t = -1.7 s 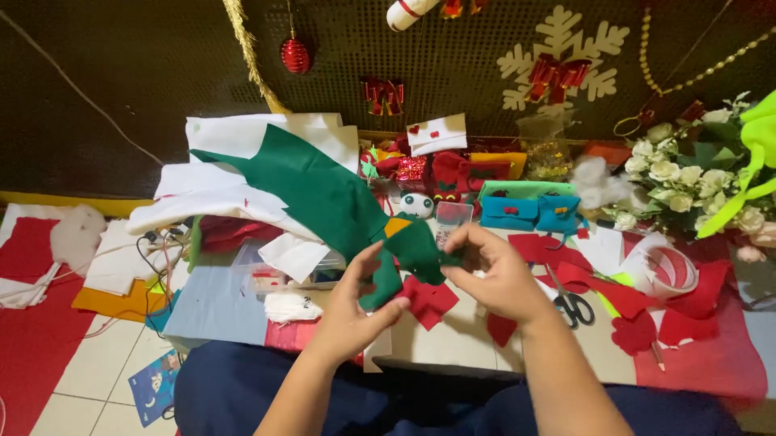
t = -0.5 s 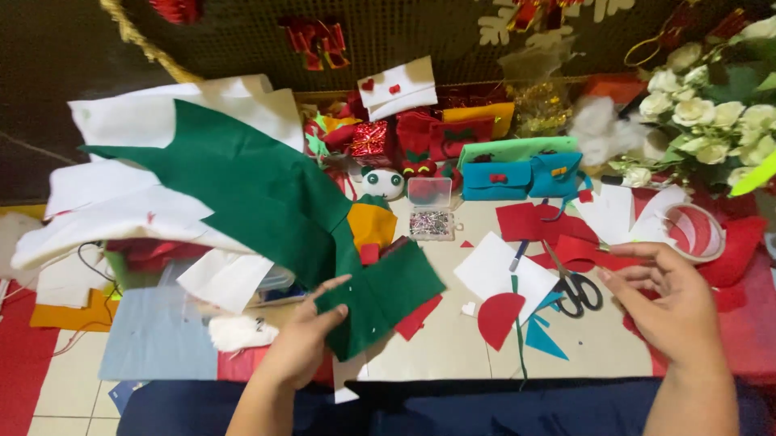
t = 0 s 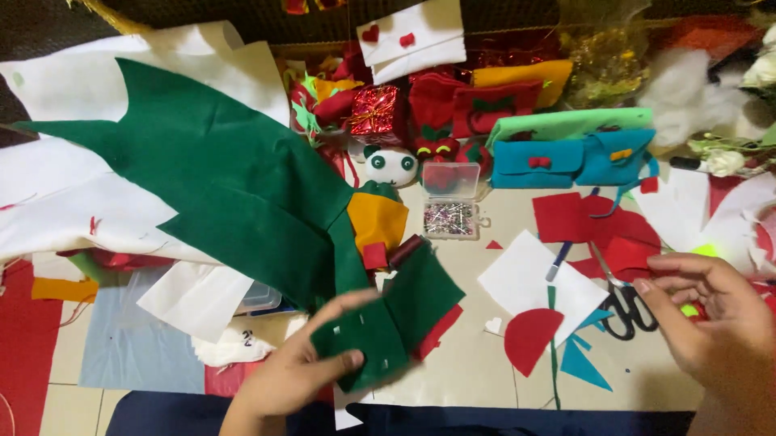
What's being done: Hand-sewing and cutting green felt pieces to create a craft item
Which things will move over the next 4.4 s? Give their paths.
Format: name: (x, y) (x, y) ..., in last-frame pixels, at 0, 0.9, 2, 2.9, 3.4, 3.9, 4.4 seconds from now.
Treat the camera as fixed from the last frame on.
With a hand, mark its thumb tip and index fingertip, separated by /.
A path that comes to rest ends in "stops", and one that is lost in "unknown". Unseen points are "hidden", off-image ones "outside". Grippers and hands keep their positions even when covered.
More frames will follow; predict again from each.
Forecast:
long green felt rectangle: (388, 317) (419, 358) (419, 358) (419, 358) (394, 319) (402, 319) (403, 319)
small green felt square: (360, 344) (376, 373) (376, 373) (376, 373) (362, 341) (368, 343) (369, 344)
red felt semicircle: (531, 338) (531, 338) (531, 338) (594, 263) stops
needle with dark thread: (514, 378) (514, 378) (514, 378) (514, 378) (514, 378) (510, 338) (499, 326)
pearl-headed sewing pin: (361, 320) (379, 337) (379, 337) (379, 337) hidden hidden hidden
pearl-headed sewing pin: (386, 363) (390, 397) (390, 397) (390, 397) hidden hidden hidden
left hand: (356, 365)/(378, 298) (326, 323)/(333, 280) (319, 318)/(324, 284) (376, 358)/(372, 318) (359, 336)/(345, 324) (364, 337)/(350, 323) (365, 335)/(351, 321)
right hand: (644, 294)/(659, 265) (542, 329)/(544, 296) (624, 342)/(635, 284) (634, 264)/(650, 263) (511, 355)/(512, 346) (524, 358)/(529, 353) (517, 339)/(517, 344)

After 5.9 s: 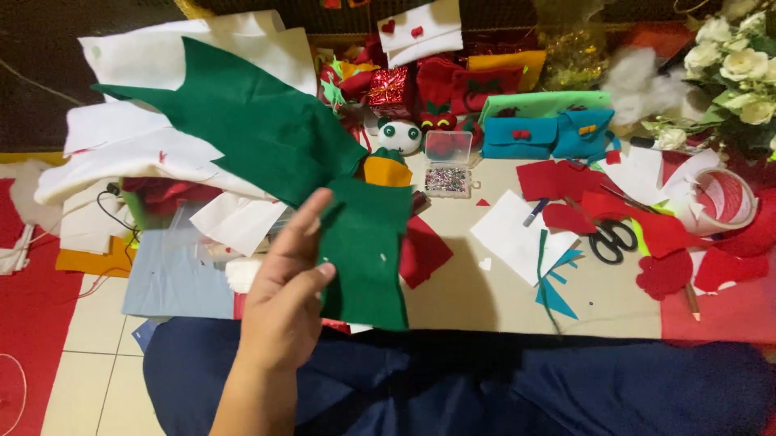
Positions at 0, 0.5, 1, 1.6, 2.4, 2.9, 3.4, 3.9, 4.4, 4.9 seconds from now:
long green felt rectangle: (364, 254) (406, 274) (430, 354) (419, 424) outside outside outside outside outside outside
thin green felt strip: hidden hidden hidden (483, 307) (421, 98) stops
left hand: (329, 282)/(330, 198) (379, 308)/(378, 212) (387, 376)/(360, 231) (420, 432)/(422, 360) outside/(413, 399) outside outside outside outside outside

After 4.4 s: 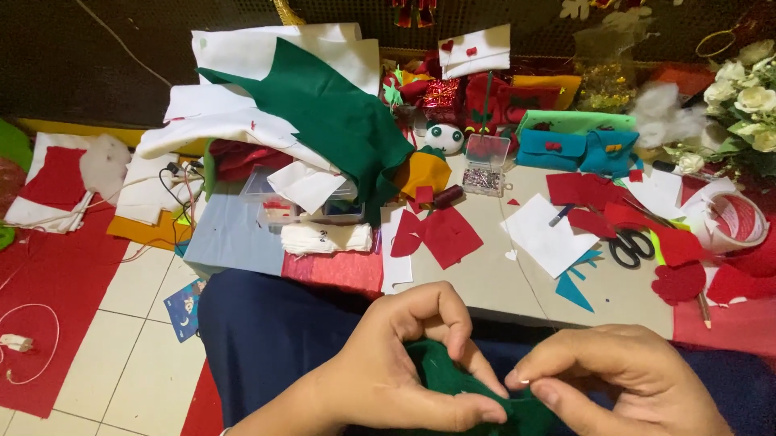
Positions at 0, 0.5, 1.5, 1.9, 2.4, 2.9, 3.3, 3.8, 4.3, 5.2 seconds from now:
long green felt rectangle: (473, 388) (470, 392) (447, 325) (467, 295) (503, 319) (510, 295) (503, 308) (496, 302) (492, 311) (459, 309)
needle with dark thread: (524, 383) (508, 394) hidden hidden (475, 230) (472, 228) (469, 227) (466, 225) (469, 236) (467, 229)
pearl-headed sewing pin: hidden hidden hidden hidden hidden (477, 259) (465, 276) (455, 280) hidden hidden
pearl-headed sewing pin: hidden hidden hidden hidden hidden hidden (547, 297) (543, 296) (534, 333) (492, 328)
left hand: (483, 415)/(448, 354) (480, 414)/(445, 364) (443, 286)/(418, 267) (440, 285)/(410, 245) (456, 325)/(421, 279) (440, 318)/(441, 225) (445, 330)/(452, 237) (439, 331)/(437, 235) (441, 352)/(488, 326) (434, 339)/(447, 314)
right hand: (549, 396)/(524, 390) (544, 406)/(526, 408) (633, 296)/(607, 301) (498, 328)/(560, 327) (534, 363)/(619, 343) (566, 306)/(620, 295) (559, 323)/(601, 297) (538, 356)/(593, 303) (536, 367)/(597, 317) (537, 242)/(528, 242)

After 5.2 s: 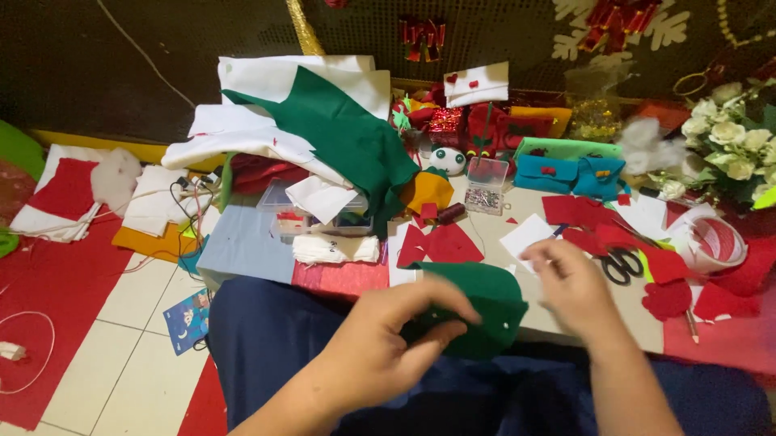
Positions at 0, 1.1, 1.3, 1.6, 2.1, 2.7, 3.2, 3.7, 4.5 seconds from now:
long green felt rectangle: (475, 308) (475, 324) (473, 319) (472, 314) (462, 305) (394, 255) (406, 263) (448, 271) (460, 251)
black-handled scissors: (617, 260) (617, 260) (617, 260) (621, 257) (626, 253) (672, 241) (626, 262) (623, 249) (613, 256)
needle with dark thread: (479, 240) (484, 246) (486, 244) (518, 275) stops
pearl-headed sewing pin: hidden hidden hidden (425, 314) (421, 305) (361, 261) (371, 265) hidden hidden
pearl-headed sewing pin: (506, 325) (495, 360) (495, 349) (495, 347) (489, 333) (425, 270) (435, 280) hidden hidden
left hand: (451, 335)/(465, 310) (447, 319)/(437, 254) (444, 314)/(435, 250) (454, 326)/(445, 259) (452, 316)/(439, 247) (387, 263)/(359, 203) (401, 269)/(376, 211) (429, 317)/(411, 270) (444, 306)/(425, 265)
right hand: (539, 258)/(530, 258) (474, 304)/(474, 295) (475, 306)/(476, 289) (570, 258)/(575, 243) (617, 261)/(630, 260) (667, 251)/(688, 250) (601, 279)/(648, 271) (610, 268)/(638, 259) (605, 271)/(627, 270)

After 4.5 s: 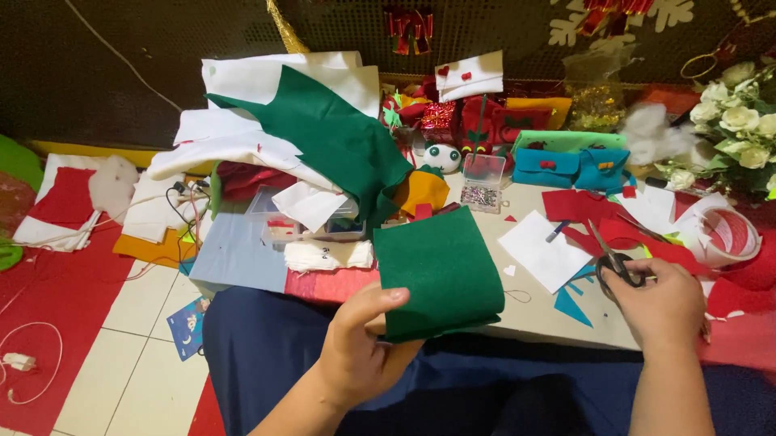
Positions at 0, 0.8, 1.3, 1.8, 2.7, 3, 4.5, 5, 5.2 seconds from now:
long green felt rectangle: (439, 272) (477, 246) (499, 267) (507, 257) (486, 315) (439, 286) (450, 270) (431, 259) (428, 254)
pearl-headed sewing pin: hidden hidden (536, 285) (524, 309) (504, 344) (456, 307) hidden hidden hidden
left hand: (425, 330)/(398, 291) (464, 303)/(449, 264) (493, 290)/(470, 222) (495, 290)/(492, 267) (475, 309)/(483, 306) (429, 280)/(432, 269) (450, 285)/(454, 262) (435, 269)/(426, 250) (433, 264)/(423, 245)
right hand: (606, 277)/(630, 274) (593, 282)/(617, 302) (572, 278)/(590, 239) (534, 274)/(546, 251) (514, 289)/(510, 283) (519, 249)/(524, 250) (482, 295)/(481, 286) (519, 256)/(518, 257) (510, 256)/(517, 255)

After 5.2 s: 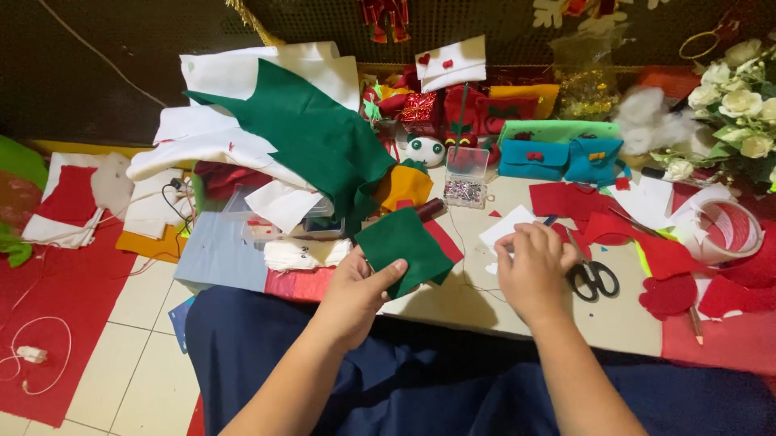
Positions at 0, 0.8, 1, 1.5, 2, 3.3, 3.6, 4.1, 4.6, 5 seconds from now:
long green felt rectangle: (404, 251) (437, 272) (446, 278) (454, 286) (456, 290) (464, 341) (464, 344) (493, 357) (503, 355) (519, 357)
small green felt square: hidden hidden (444, 273) (466, 263) (531, 240) (550, 246) stops
left hand: (407, 262)/(399, 241) (438, 291)/(432, 263) (443, 305)/(443, 258) (419, 273)/(441, 277) (425, 282)/(442, 273) (444, 313)/(445, 303) (434, 312)/(432, 307) (470, 370)/(463, 326) (464, 372)/(495, 327) (456, 373)/(488, 318)
right hand: (498, 248)/(505, 247) (488, 243)/(487, 242) (461, 278)/(475, 269) (492, 275)/(488, 283) (556, 237)/(560, 217) (473, 352)/(499, 351) (491, 338)/(505, 331) (513, 350)/(522, 333) (526, 348)/(547, 282) (529, 374)/(544, 307)

